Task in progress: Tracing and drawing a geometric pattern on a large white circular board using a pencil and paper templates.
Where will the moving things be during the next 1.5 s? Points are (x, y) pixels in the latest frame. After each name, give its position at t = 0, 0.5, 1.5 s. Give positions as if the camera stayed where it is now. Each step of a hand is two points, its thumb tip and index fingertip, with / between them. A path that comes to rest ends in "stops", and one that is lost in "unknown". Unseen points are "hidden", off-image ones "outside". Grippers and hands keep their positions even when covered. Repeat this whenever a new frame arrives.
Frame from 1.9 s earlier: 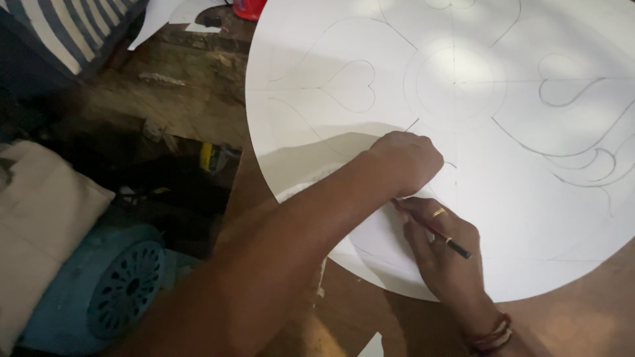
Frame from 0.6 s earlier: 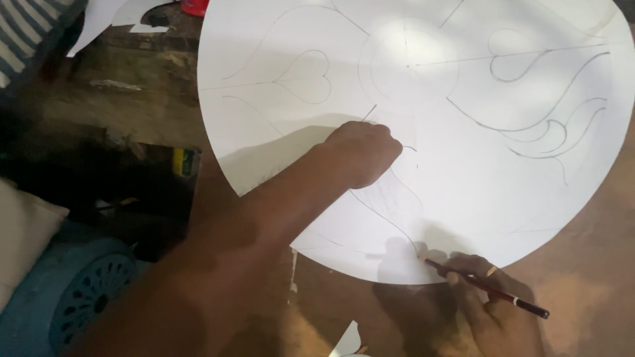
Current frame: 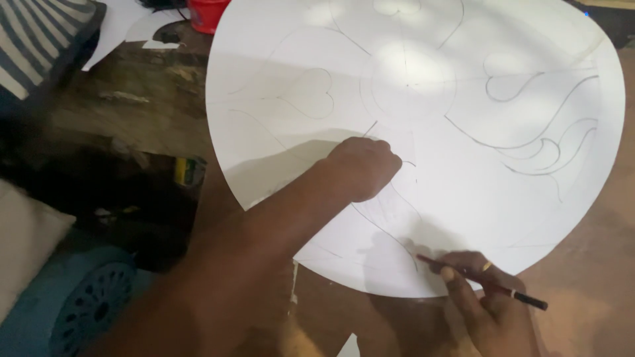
red pencil: (480, 282) (403, 220) (446, 256)
curved white paper template: (381, 206) (378, 191) (384, 203)
right hand: (445, 272)/(439, 267) (380, 220)/(370, 208) (426, 262)/(415, 248)

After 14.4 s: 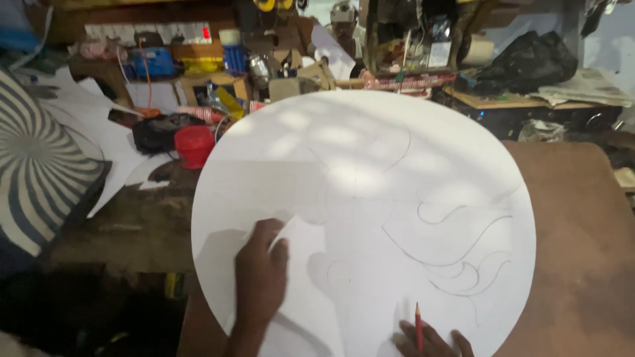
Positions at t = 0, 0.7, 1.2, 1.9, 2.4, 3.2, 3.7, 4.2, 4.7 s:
red pencil: hidden (426, 328) (442, 350) (444, 318) (460, 298) (449, 309) (456, 303) (449, 302) (448, 302)
curved white paper template: (298, 283) (341, 336) (390, 350) (402, 288) (421, 286) (413, 288) (413, 287) (407, 287) (405, 287)
left hand: (280, 239)/(275, 224) (369, 253)/(365, 252) (441, 272)/(430, 266) (196, 228)/(187, 218) (208, 298)/(196, 284) outside/(389, 307) outside/(388, 313) outside/(385, 310) outside/(380, 311)

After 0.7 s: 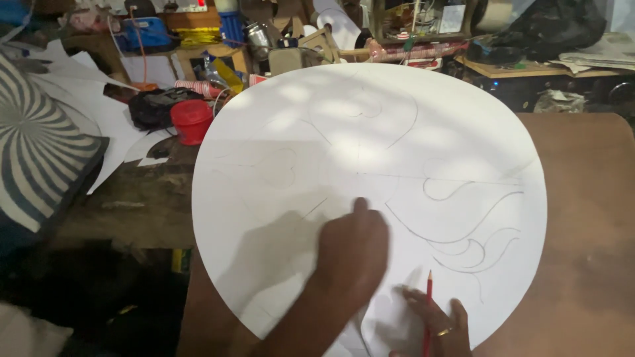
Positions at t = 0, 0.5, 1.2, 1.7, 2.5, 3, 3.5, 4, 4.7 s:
red pencil: (429, 312) (445, 334) (447, 303) (464, 284) (452, 295) (460, 289) (453, 288) (452, 287) (445, 285)
curved white paper template: (342, 322) (393, 334) (405, 274) (424, 272) (416, 274) (416, 273) (410, 273) (408, 272) (401, 269)
large white circular board: (361, 197) (361, 197) (356, 197) (348, 208) stops
left hand: (371, 240)/(367, 238) (445, 258)/(434, 252) (196, 216)/(187, 206) (210, 285)/(198, 271) (398, 351)/(392, 293) (393, 356)/(390, 298) (393, 353)/(388, 296) (389, 351)/(382, 297) (383, 341)/(377, 299)
right hand: (400, 338)/(408, 304) (415, 314)/(437, 294) (418, 299)/(438, 285) (439, 281)/(451, 268) (426, 290)/(440, 278) (425, 295)/(439, 272) (416, 302)/(432, 271) (417, 301)/(431, 267) (414, 298)/(426, 265)

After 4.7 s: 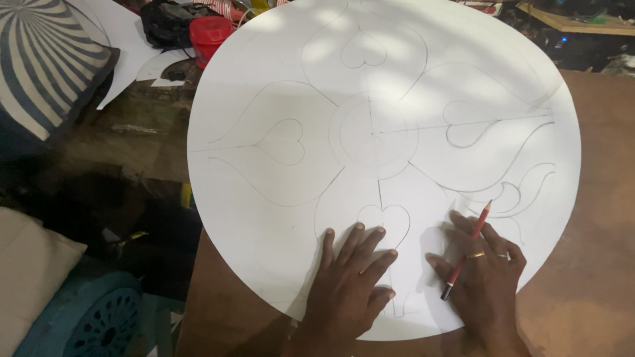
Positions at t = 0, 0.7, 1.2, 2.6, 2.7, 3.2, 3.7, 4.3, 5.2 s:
left hand: (392, 296)/(391, 255) (391, 293)/(392, 254) (391, 294)/(390, 254) (389, 291)/(388, 252) (389, 291)/(388, 252) (379, 238)/(378, 204) (386, 227)/(389, 194) (373, 218)/(388, 193) (373, 216)/(386, 179)
right hand: (429, 259)/(449, 227) (421, 271)/(446, 228) (418, 270)/(446, 229) (417, 269)/(445, 226) (417, 269)/(445, 226) (419, 268)/(447, 227) (421, 267)/(446, 228) stops

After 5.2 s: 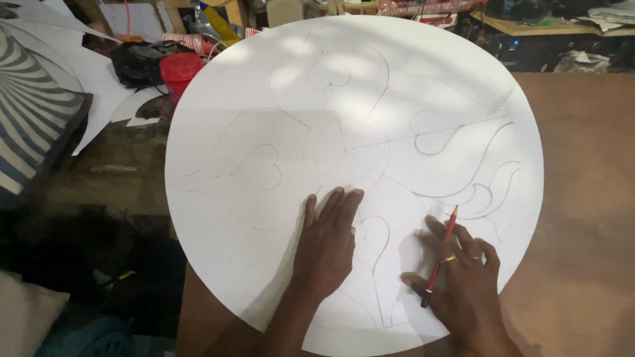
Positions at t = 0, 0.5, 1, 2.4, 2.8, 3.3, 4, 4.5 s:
red pencil: (440, 257) (441, 256) (439, 256) (440, 257) (441, 258) (442, 257) (472, 260) (441, 243)
left hand: (350, 232)/(358, 194) (367, 241)/(363, 207) (382, 285)/(362, 205) (378, 290)/(363, 208) stops
right hand: (406, 278)/(424, 235) (407, 278)/(424, 233) (405, 280)/(418, 234) (404, 281)/(424, 237) (405, 282)/(424, 237) (405, 281)/(424, 236) (443, 269)/(445, 241) (424, 240)/(416, 238)

